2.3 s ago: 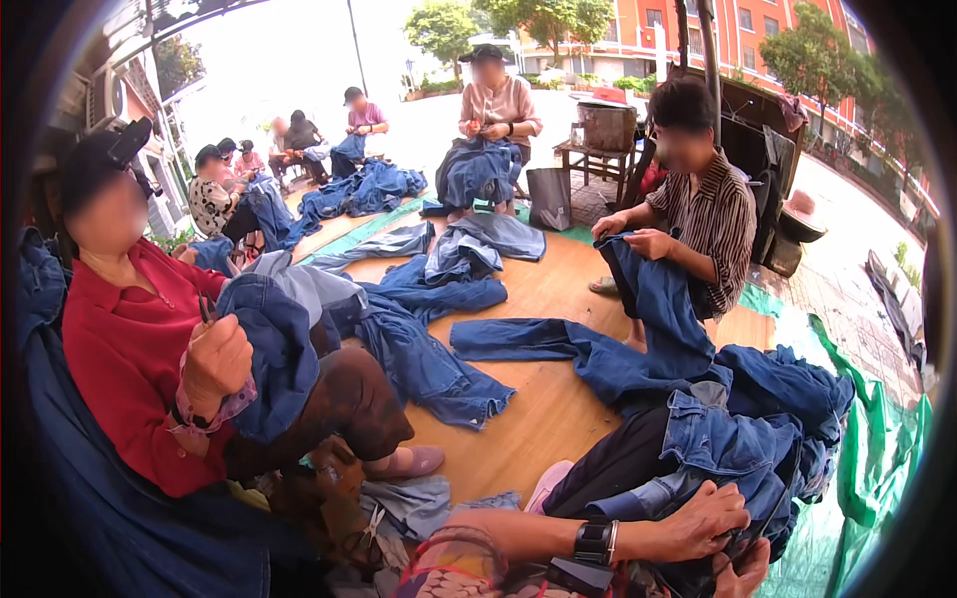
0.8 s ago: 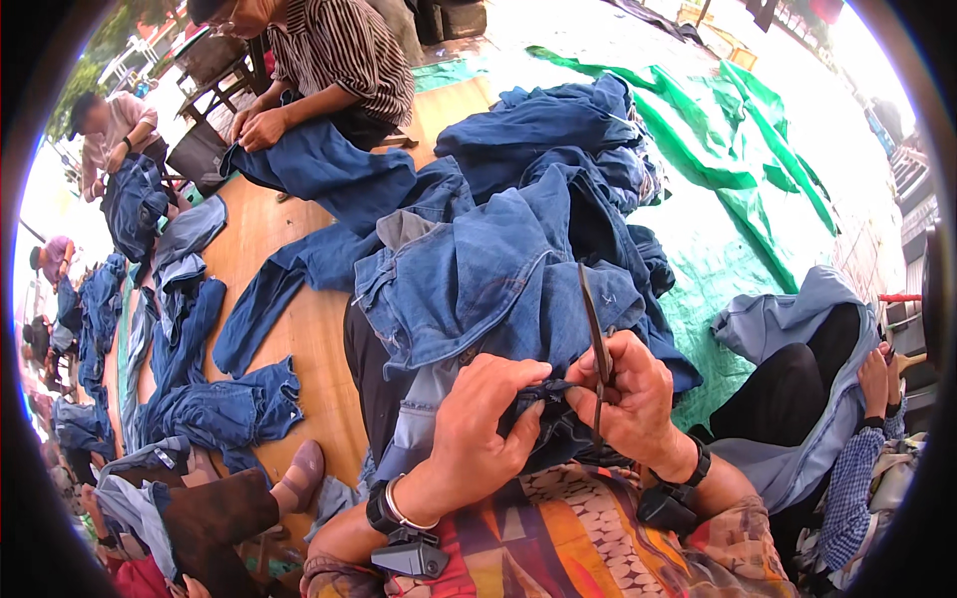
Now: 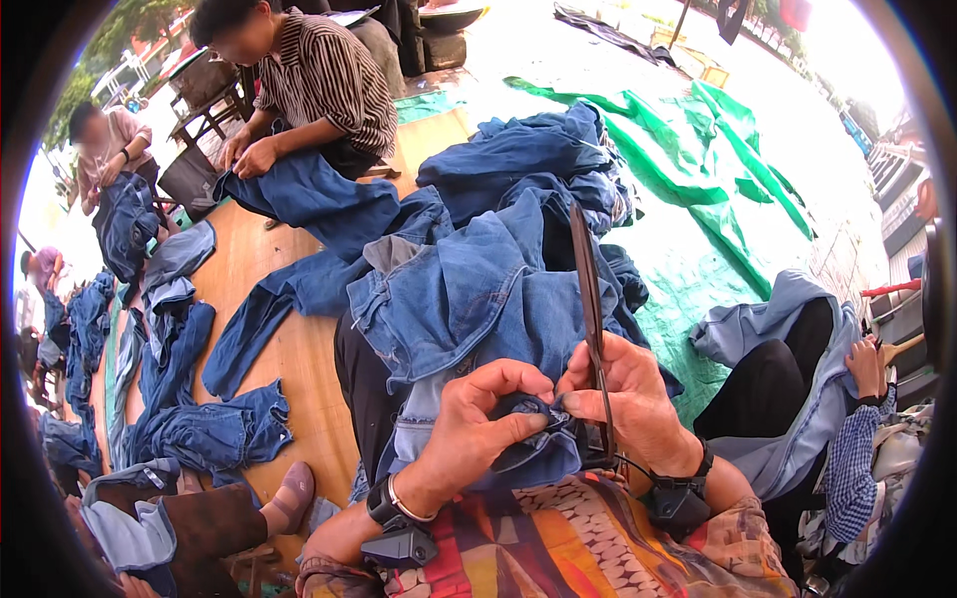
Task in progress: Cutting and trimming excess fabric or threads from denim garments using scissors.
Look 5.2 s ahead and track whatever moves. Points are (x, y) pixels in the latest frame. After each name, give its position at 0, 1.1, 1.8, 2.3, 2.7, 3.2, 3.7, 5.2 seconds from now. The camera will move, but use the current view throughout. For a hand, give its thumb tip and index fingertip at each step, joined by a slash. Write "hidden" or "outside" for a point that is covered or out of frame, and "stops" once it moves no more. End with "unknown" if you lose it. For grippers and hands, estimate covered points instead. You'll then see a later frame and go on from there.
large metal scissors: (594, 329) (564, 287) (543, 330) (486, 366) (560, 332) (554, 368) (553, 370) (556, 356)
blue denim jeans: (486, 314) (472, 309) (472, 306) (466, 305) (463, 302) (462, 304) (460, 305) (583, 290)
left hand: (545, 422)/(547, 390) (524, 381)/(509, 337) (521, 383)/(507, 339) (523, 376)/(505, 337) (513, 374)/(495, 331) (519, 373)/(498, 328) (519, 375)/(493, 325) (515, 381)/(516, 339)
right hand: (571, 399)/(577, 368) (540, 345)/(549, 330) (539, 375)/(550, 344) (527, 363)/(522, 340) (556, 393)/(578, 342) (563, 416)/(591, 363) (564, 411)/(593, 366) (547, 398)/(561, 391)

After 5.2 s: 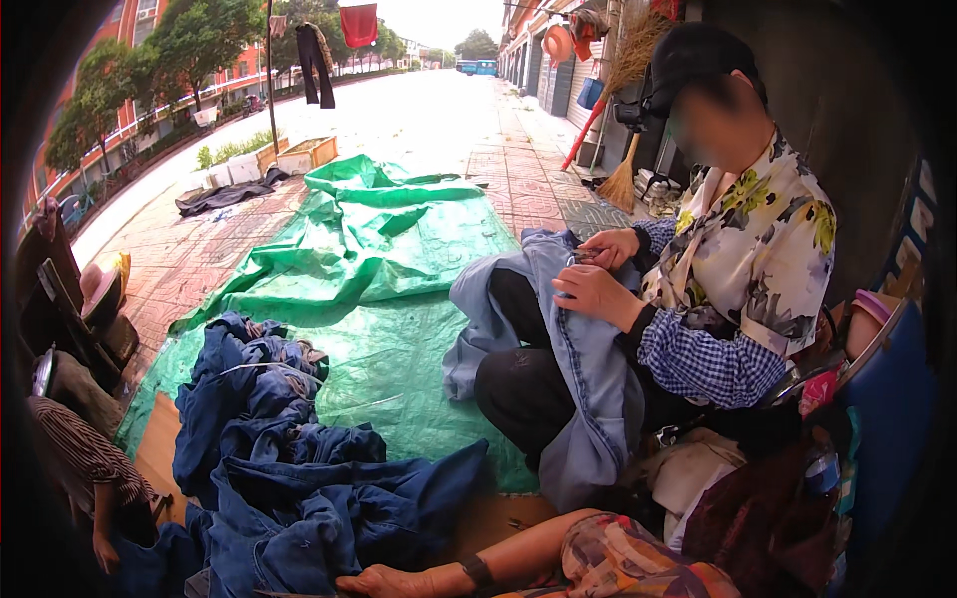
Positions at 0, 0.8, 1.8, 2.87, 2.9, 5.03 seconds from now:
large metal scissors: (326, 595) hidden outside (342, 582) (344, 582) (227, 472)
blue denim jeans: (284, 546) (301, 528) (277, 563) outside outside (259, 592)
right hand: outside outside outside outside/(367, 594) outside/(369, 594) (251, 526)/(242, 512)

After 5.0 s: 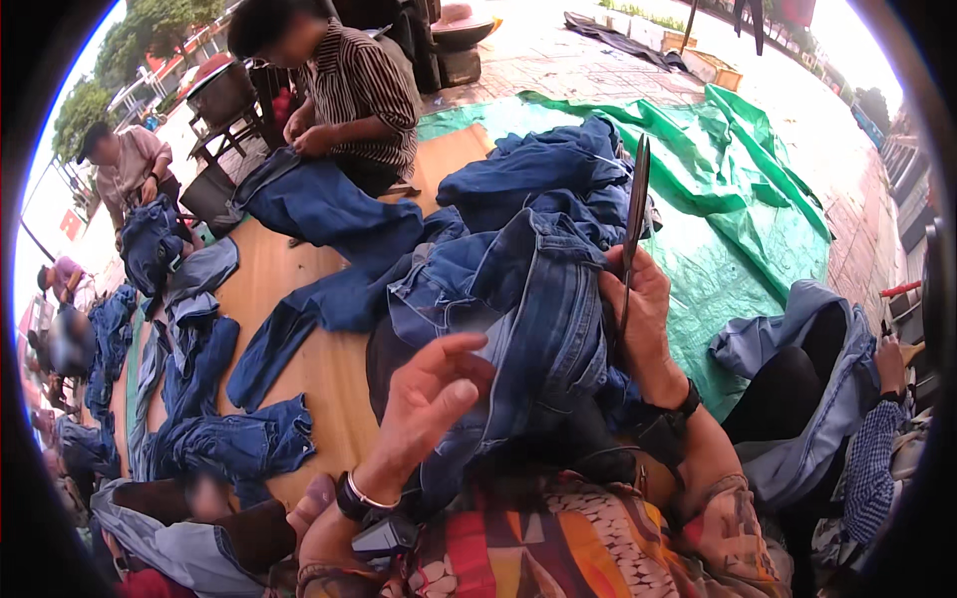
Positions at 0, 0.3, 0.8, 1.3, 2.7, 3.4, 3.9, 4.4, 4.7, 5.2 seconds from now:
large metal scissors: (634, 224) (608, 222) (612, 215) (591, 211) (490, 315) (546, 321) (505, 352) (499, 335) (499, 356) (528, 414)
blue denim jeans: (516, 321) (501, 323) (500, 332) (497, 335) (463, 366) (465, 317) (472, 317) (487, 316) (484, 318) (490, 331)
left hand: (473, 387)/(482, 344) (495, 428)/(497, 408) (465, 385)/(483, 377) (492, 431)/(506, 391) (463, 357)/(481, 326) (484, 384)/(476, 355) (496, 386)/(478, 354) (488, 402)/(485, 379) (481, 394)/(486, 379) (512, 416)/(516, 376)
right hand: (595, 275)/(604, 259) (576, 264)/(582, 253) (581, 257)/(587, 245) (570, 256)/(576, 247) (509, 342)/(518, 326) (509, 368)/(528, 346) (516, 394)/(518, 362) (514, 382)/(519, 351) (519, 411)/(517, 375) (554, 410)/(549, 388)

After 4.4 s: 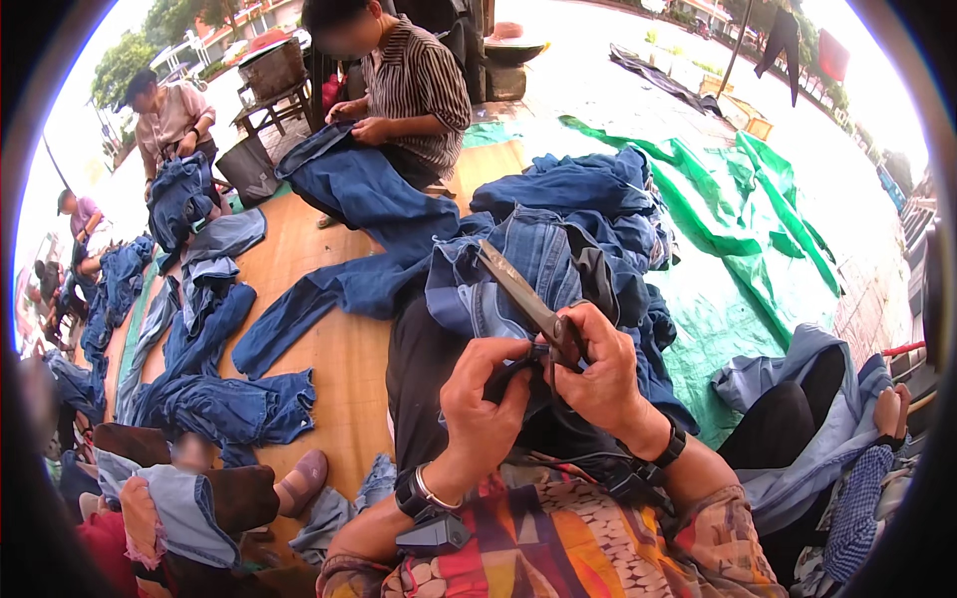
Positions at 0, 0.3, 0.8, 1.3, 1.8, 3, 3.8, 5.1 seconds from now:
large metal scissors: (538, 311) (537, 328) (558, 384) (555, 311) (548, 314) (566, 263) (576, 363) (544, 322)
blue denim jeans: (531, 292) (530, 291) (532, 304) (528, 300) (529, 303) (508, 310) (518, 304) (513, 303)
left hand: (519, 373)/(522, 347) (516, 361)/(527, 344) (539, 389)/(550, 350) (541, 400)/(556, 360) (546, 409)/(558, 372) (519, 363)/(512, 341) (527, 376)/(519, 344) (543, 367)/(533, 331)
right hand: (545, 357)/(555, 326) (547, 384)/(552, 347) (580, 386)/(582, 359) (567, 383)/(561, 347) (563, 376)/(558, 346) (562, 323)/(573, 299) (588, 409)/(616, 358) (549, 397)/(569, 347)

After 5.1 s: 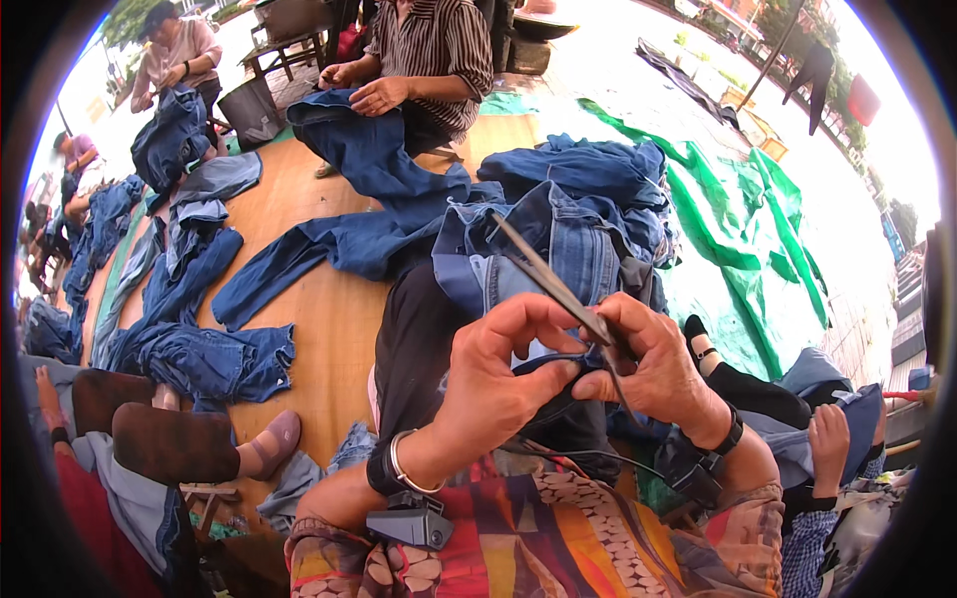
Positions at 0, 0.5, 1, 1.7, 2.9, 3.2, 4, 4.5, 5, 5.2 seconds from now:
large metal scissors: (576, 309) (739, 270) (841, 242) (752, 257) (541, 351) (606, 377) (554, 360) (565, 337) (573, 324) (612, 326)
blue denim jeans: (546, 284) (545, 303) (573, 338) (544, 327) (543, 318) (547, 317) (542, 320) (538, 322) stops
left hand: (569, 358)/(566, 318) (452, 349)/(489, 338) (446, 522)/(449, 505) (486, 376)/(481, 369) (504, 390)/(506, 379) (529, 398)/(536, 391) (534, 396)/(542, 382) (547, 416)/(547, 398) (538, 398)/(539, 375) (540, 389)/(542, 358)
right hand: (573, 392)/(597, 340) (681, 325)/(690, 286) (792, 258)/(788, 238) (694, 279)/(711, 266) (533, 402)/(552, 372) (553, 396)/(580, 370) (568, 395)/(577, 364) (563, 398)/(565, 365) (554, 382)/(572, 355) (568, 377)/(585, 349)

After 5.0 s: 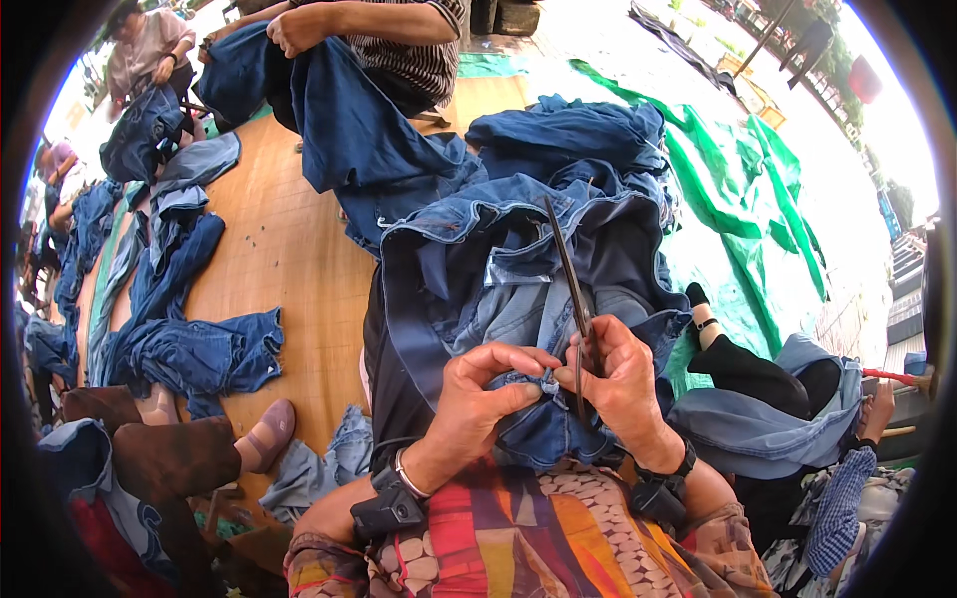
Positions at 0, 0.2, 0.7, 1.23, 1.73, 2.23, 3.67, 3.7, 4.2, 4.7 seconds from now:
large metal scissors: (576, 306) (621, 310) (555, 304) (590, 365) (593, 369) (595, 370) (579, 332) (572, 331) (614, 333) (614, 370)
left hand: (540, 394)/(541, 369) (542, 383)/(543, 348) (556, 373)/(548, 332) (550, 361)/(542, 327) (557, 378)/(549, 327) (557, 376)/(549, 328) (556, 386)/(553, 333) (549, 385)/(546, 336) (522, 399)/(526, 354) (561, 403)/(573, 363)
right hand: (557, 372)/(576, 341) (572, 368)/(591, 336) (554, 345)/(566, 327) (600, 423)/(627, 350) (600, 426)/(629, 365) (605, 428)/(640, 371) (567, 386)/(583, 355) (566, 386)/(581, 356) (577, 376)/(594, 353) (587, 411)/(606, 395)

